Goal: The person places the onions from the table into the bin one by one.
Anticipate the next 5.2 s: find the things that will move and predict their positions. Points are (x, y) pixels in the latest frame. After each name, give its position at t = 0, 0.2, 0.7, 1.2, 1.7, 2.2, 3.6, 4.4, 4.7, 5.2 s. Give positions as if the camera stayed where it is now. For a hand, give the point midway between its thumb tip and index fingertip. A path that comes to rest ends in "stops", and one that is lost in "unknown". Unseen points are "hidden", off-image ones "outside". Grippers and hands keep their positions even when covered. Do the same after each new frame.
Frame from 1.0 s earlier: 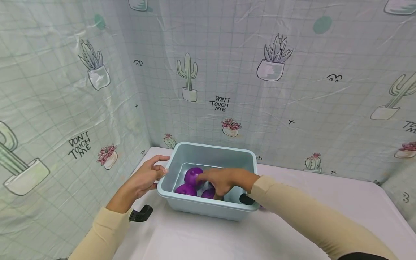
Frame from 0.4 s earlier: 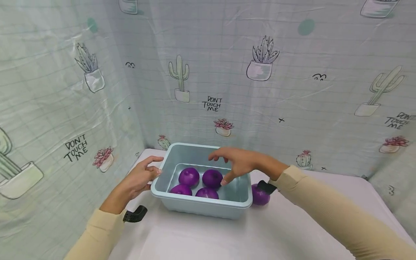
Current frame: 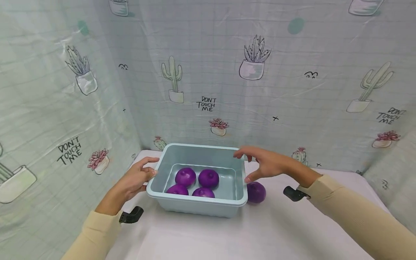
purple onion: (255, 193) (255, 193) (255, 193) (256, 192) (259, 195) (266, 194) (239, 182) (227, 170) (225, 173) (223, 180)
right hand: (237, 169) (250, 173) (258, 188) (249, 196) (253, 199) (259, 198) (235, 188) (222, 173) (222, 178) (222, 184)

